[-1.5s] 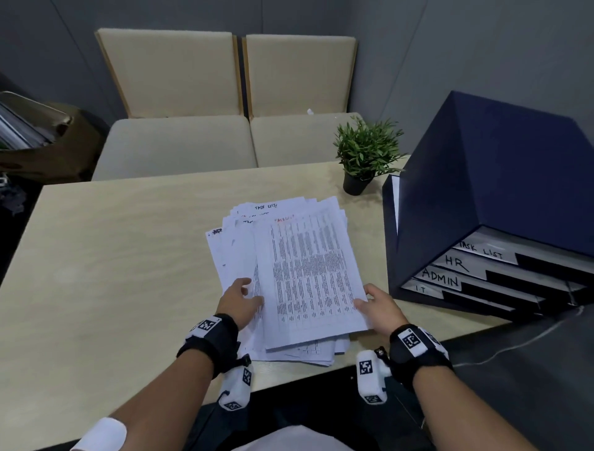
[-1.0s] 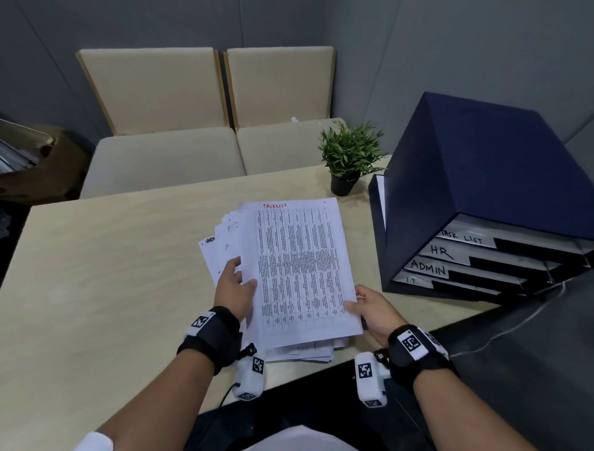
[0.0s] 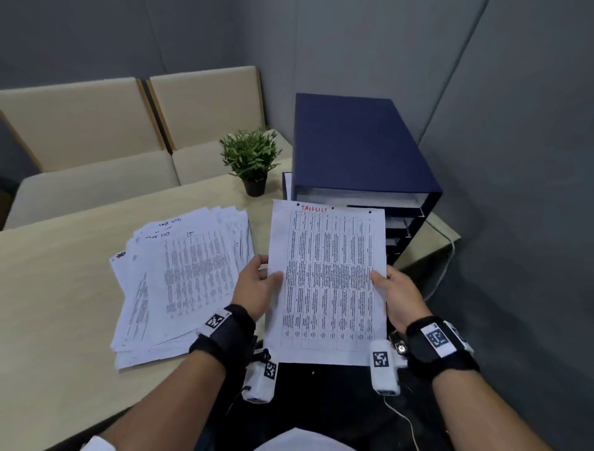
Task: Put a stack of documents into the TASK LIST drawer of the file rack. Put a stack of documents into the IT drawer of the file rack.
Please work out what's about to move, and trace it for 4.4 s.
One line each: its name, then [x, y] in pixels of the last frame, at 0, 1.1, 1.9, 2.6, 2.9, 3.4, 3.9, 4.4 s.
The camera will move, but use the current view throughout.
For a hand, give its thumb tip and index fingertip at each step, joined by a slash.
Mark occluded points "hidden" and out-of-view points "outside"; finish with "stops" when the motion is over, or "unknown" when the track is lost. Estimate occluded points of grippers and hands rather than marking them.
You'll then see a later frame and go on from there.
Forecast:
paper stack with red TASKLIST heading: [327, 282] [358, 217] hidden hidden hidden hidden hidden hidden
paper stack marked IT: [190, 277] [190, 277] [190, 277] [190, 277] [195, 278] [199, 276] [218, 269] [214, 275]
left hand: [279, 273]/[280, 264] [311, 230]/[307, 210] [291, 235]/[285, 224] [189, 281]/[190, 271] [163, 297]/[160, 286] [160, 303]/[155, 290] [146, 245]/[127, 246] [152, 241]/[156, 228]
right hand: [371, 273]/[360, 266] [399, 226]/[392, 223] [386, 201]/[381, 201] [252, 273]/[251, 272] [224, 280]/[234, 276] [234, 282]/[241, 285] [256, 283]/[249, 277] [249, 282]/[259, 276]

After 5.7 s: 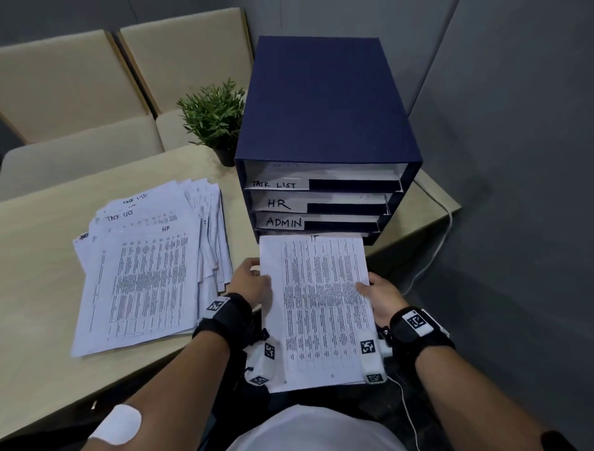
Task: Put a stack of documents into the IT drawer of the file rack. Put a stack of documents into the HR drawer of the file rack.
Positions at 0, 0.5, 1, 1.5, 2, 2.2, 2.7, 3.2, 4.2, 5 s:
paper stack marked IT: [317, 310] [314, 268] [315, 252] hidden hidden hidden hidden hidden hidden hidden
paper stack marked HR: [144, 284] [144, 284] [144, 284] [144, 284] [144, 284] [144, 284] [138, 285] [142, 271] [307, 282] [320, 227]
left hand: [265, 277]/[265, 265] [264, 264]/[265, 251] [272, 262]/[270, 241] [251, 266]/[245, 251] [161, 275]/[163, 263] [120, 287]/[120, 273] [106, 310]/[108, 293] [95, 277]/[84, 255] [252, 263]/[256, 241] [267, 245]/[268, 218]
right hand: [355, 285]/[349, 279] [355, 272]/[349, 267] [357, 265]/[352, 263] [347, 237]/[347, 238] [262, 261]/[263, 261] [210, 276]/[211, 277] [186, 298]/[190, 294] [194, 291]/[194, 290] [358, 263]/[354, 253] [367, 222]/[363, 212]

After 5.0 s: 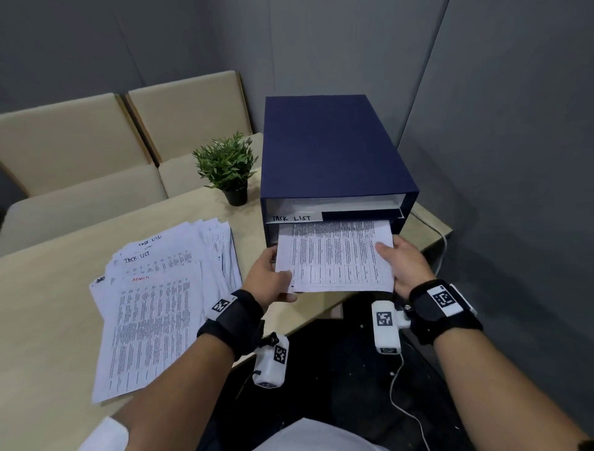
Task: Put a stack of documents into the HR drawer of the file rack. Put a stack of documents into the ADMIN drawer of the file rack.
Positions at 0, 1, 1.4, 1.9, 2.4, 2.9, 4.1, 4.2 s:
paper stack with red ADMIN heading: [150, 328] [150, 328] [150, 328] [150, 328] [150, 326] [189, 303] [331, 289] [331, 283]
left hand: [288, 273]/[287, 249] [262, 275]/[254, 259] [184, 298]/[185, 288] [106, 341]/[107, 327] [103, 346]/[110, 328] [146, 302]/[152, 294] [289, 287]/[290, 277] [289, 281]/[289, 272]
right hand: [376, 246]/[370, 238] [350, 239]/[350, 240] [259, 273]/[258, 274] [190, 312]/[193, 312] [186, 322]/[179, 313] [230, 300]/[225, 291] [372, 277]/[364, 274] [370, 266]/[362, 265]

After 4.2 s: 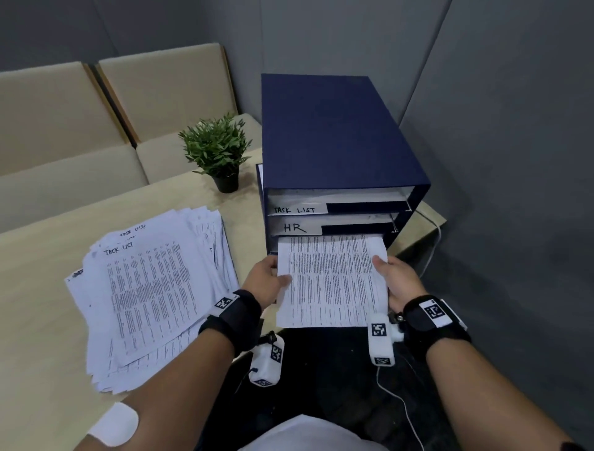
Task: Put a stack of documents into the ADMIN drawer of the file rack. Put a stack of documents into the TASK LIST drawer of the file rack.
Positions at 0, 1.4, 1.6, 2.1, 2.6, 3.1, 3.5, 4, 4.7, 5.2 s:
paper stack with black TASK LIST heading: [151, 291] [151, 291] [151, 291] [141, 289] [140, 290] [132, 282] [123, 280] [183, 280] [299, 312] [345, 294]
left hand: [289, 276]/[289, 266] [241, 282]/[239, 272] [190, 297]/[191, 288] [114, 325]/[109, 306] [117, 325]/[108, 302] [102, 311]/[84, 295] [81, 276]/[84, 268] [134, 283]/[131, 259] [245, 293]/[239, 274] [286, 283]/[280, 263]
right hand: [373, 260]/[364, 258] [321, 255]/[322, 255] [272, 273]/[272, 273] [189, 293]/[207, 278] [192, 305]/[213, 288] [186, 300]/[182, 296] [197, 296]/[182, 286] [233, 264]/[244, 241] [339, 274]/[329, 260] [388, 253]/[377, 245]

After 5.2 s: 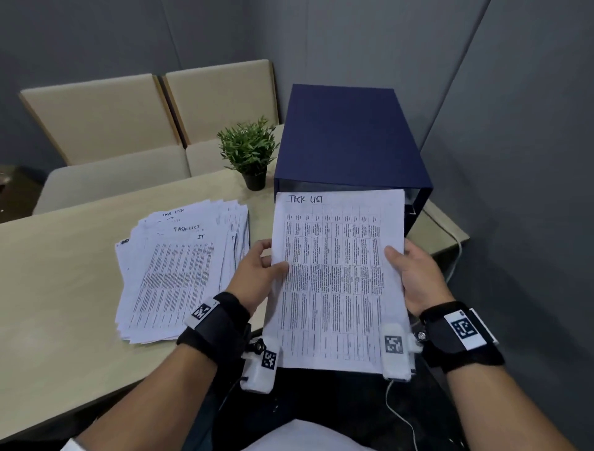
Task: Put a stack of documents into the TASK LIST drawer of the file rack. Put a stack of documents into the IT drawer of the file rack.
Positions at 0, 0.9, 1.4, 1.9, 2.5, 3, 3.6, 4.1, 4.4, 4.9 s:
paper stack with black TASK LIST heading: [338, 282] [332, 287] [345, 248] [343, 222] hidden hidden hidden hidden hidden hidden
paper stack marked IT: [173, 282] [173, 282] [173, 282] [173, 282] [173, 282] [173, 282] [173, 282] [171, 282] [170, 270] [203, 285]
left hand: [285, 265]/[283, 247] [279, 274]/[280, 256] [292, 238]/[290, 221] [292, 221]/[286, 201] [274, 219]/[268, 209] [218, 247]/[218, 239] [141, 293]/[142, 281] [137, 305]/[140, 290] [125, 274]/[118, 257] [164, 270]/[170, 257]
right hand: [385, 250]/[376, 241] [373, 247]/[366, 235] [391, 231]/[383, 220] [386, 247]/[376, 238] [381, 188]/[375, 183] [304, 224]/[307, 226] [203, 289]/[210, 288] [206, 293]/[205, 289] [214, 290]/[207, 281] [247, 278]/[244, 267]

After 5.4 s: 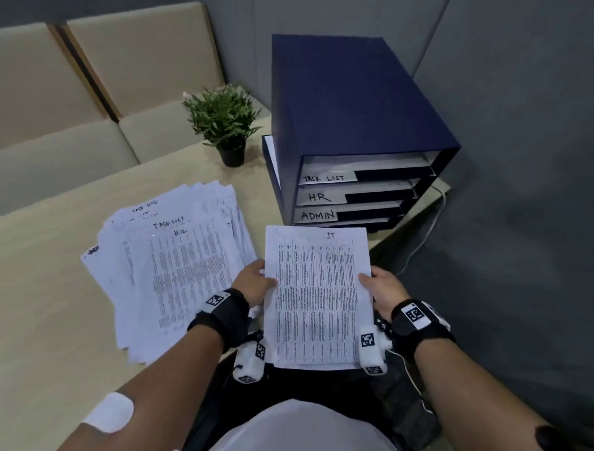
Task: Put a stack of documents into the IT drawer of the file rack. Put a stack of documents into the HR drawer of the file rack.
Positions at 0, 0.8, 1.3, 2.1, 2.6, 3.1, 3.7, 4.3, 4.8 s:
paper stack marked IT: [316, 297] [348, 254] [346, 240] hidden hidden hidden hidden hidden hidden
paper stack marked HR: [187, 274] [187, 274] [187, 274] [187, 274] [187, 274] [197, 281] [211, 280] [218, 272] [280, 280]
left hand: [274, 281]/[278, 268] [309, 247]/[307, 241] [311, 250]/[307, 237] [268, 262]/[265, 253] [170, 295]/[166, 284] [152, 327]/[147, 308] [132, 283]/[108, 272] [139, 268]/[142, 253] [224, 251]/[217, 238]
right hand: [359, 276]/[351, 273] [381, 251]/[376, 249] [381, 247]/[373, 246] [354, 234]/[357, 236] [261, 269]/[265, 269] [226, 297]/[237, 288] [256, 302]/[249, 302] [246, 281]/[262, 256] [320, 255]/[314, 245]

